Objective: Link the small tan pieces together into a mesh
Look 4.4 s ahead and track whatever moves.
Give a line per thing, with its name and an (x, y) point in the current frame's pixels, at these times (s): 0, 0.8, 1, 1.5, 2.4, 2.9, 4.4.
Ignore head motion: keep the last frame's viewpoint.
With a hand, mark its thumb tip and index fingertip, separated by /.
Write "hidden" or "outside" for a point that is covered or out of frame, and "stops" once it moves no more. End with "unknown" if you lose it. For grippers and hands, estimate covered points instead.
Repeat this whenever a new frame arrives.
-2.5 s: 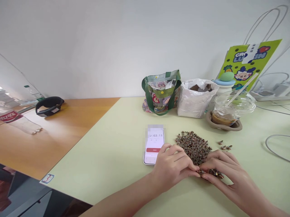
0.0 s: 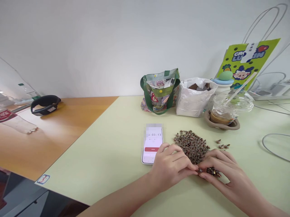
left hand: (200, 171)/(192, 168) (202, 177)/(193, 170) (201, 173)/(192, 170) (202, 176)/(192, 171) (200, 174)/(193, 173) (203, 176)/(193, 173) (203, 175)/(197, 167)
right hand: (200, 173)/(199, 172) (201, 173)/(202, 176) (200, 173)/(201, 174) (199, 173)/(202, 177) (199, 172)/(201, 179) (201, 174)/(207, 183) (202, 173)/(200, 170)

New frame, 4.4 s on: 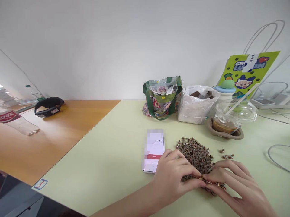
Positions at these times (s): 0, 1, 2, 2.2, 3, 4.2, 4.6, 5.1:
small tan piece: (203, 179) (203, 180) (235, 162) (236, 163) hidden (236, 163) stops
small tan piece: hidden hidden hidden hidden (214, 163) (196, 165) (199, 174) (200, 179)
left hand: (208, 188)/(201, 179) (209, 187)/(203, 184) (201, 177)/(201, 178) (200, 177)/(201, 178) (199, 177)/(203, 178) (194, 167)/(196, 163) (195, 174)/(191, 173) (197, 178)/(192, 181)
right hand: (206, 185)/(205, 182) (207, 182)/(210, 190) (238, 160)/(239, 162) (237, 161)/(240, 164) (216, 165)/(217, 164) (199, 169)/(200, 173) (203, 177)/(204, 183) (202, 180)/(209, 191)

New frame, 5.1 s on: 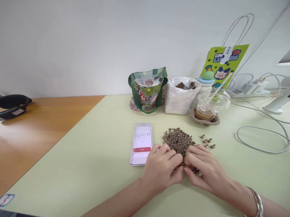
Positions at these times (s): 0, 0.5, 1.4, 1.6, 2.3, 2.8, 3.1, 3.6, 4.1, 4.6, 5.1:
small tan piece: (184, 165) (181, 155) (182, 164) (183, 165) (185, 162) (216, 147) hidden hidden hidden hidden hidden
small tan piece: hidden hidden hidden hidden hidden hidden hidden (199, 150) (185, 158) (185, 161) (184, 163)
left hand: (181, 165)/(176, 168) (175, 155)/(174, 157) (183, 165)/(172, 164) (185, 167)/(173, 166) (185, 164)/(178, 163) (185, 166)/(182, 164) (184, 165)/(182, 164) (182, 165)/(183, 164) (184, 162)/(181, 157) (183, 160)/(180, 158) (184, 162)/(179, 165)
right hand: (185, 165)/(191, 174) (191, 154)/(189, 155) (188, 164)/(192, 169) (190, 165)/(193, 172) (189, 161)/(191, 163) (222, 149)/(220, 150) (217, 151)/(215, 150) (200, 149)/(202, 151) (188, 158)/(187, 159) (189, 164)/(185, 162) (185, 162)/(186, 165)

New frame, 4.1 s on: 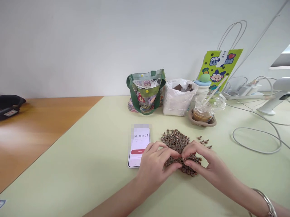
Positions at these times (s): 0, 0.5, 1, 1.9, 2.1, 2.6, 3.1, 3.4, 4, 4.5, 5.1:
small tan piece: (183, 159) (183, 162) (182, 165) (182, 163) (183, 161) (182, 160) (184, 165) (184, 162) (211, 139) hidden hidden
small tan piece: hidden hidden hidden hidden hidden hidden hidden hidden hidden (191, 148) (185, 163)
left hand: (182, 164)/(179, 158) (181, 161)/(178, 160) (182, 164)/(177, 167) (181, 162)/(177, 165) (181, 161)/(176, 163) (179, 159)/(176, 161) (183, 164)/(179, 167) (182, 162)/(177, 164) (173, 156)/(178, 164) (174, 157)/(179, 164) (183, 164)/(182, 159)
right hand: (186, 160)/(184, 161) (186, 166)/(183, 163) (183, 164)/(184, 166) (185, 164)/(184, 165) (186, 162)/(186, 162) (187, 162)/(185, 161) (185, 165)/(185, 168) (189, 162)/(187, 164) (214, 138)/(217, 140) (195, 149)/(194, 149) (190, 164)/(190, 165)

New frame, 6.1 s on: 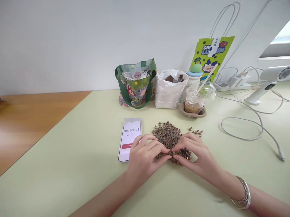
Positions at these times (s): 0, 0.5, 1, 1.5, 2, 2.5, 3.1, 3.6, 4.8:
small tan piece: (172, 153) (172, 151) (172, 155) (173, 153) (197, 131) hidden hidden hidden hidden
small tan piece: hidden hidden hidden hidden hidden hidden (186, 141) (174, 160) (174, 157)
left hand: (169, 154)/(167, 154) (165, 151)/(165, 151) (171, 154)/(168, 157) (169, 152)/(168, 154) (165, 149)/(170, 154) (164, 151)/(170, 155) (164, 151)/(170, 153) (172, 158)/(175, 159) (171, 154)/(168, 157)
right hand: (176, 154)/(174, 153) (179, 151)/(179, 150) (174, 156)/(175, 156) (177, 152)/(177, 154) (199, 131)/(200, 132) (190, 141)/(190, 142) (188, 143)/(188, 142) (176, 161)/(174, 160) (175, 159)/(175, 158)

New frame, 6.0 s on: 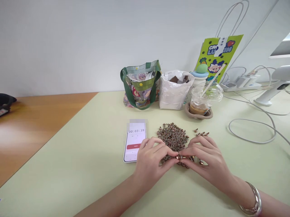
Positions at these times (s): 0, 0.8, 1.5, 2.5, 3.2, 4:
small tan piece: (180, 157) (180, 158) (179, 158) (179, 156) (178, 156) (178, 150)
left hand: (178, 157)/(174, 156) (177, 156)/(174, 158) (177, 157)/(174, 158) (176, 156)/(172, 156) (177, 155)/(173, 156) (172, 152)/(170, 152)
right hand: (181, 159)/(181, 156) (180, 158)/(180, 159) (181, 157)/(181, 163) (180, 160)/(181, 155) (182, 156)/(182, 157) (185, 150)/(182, 149)

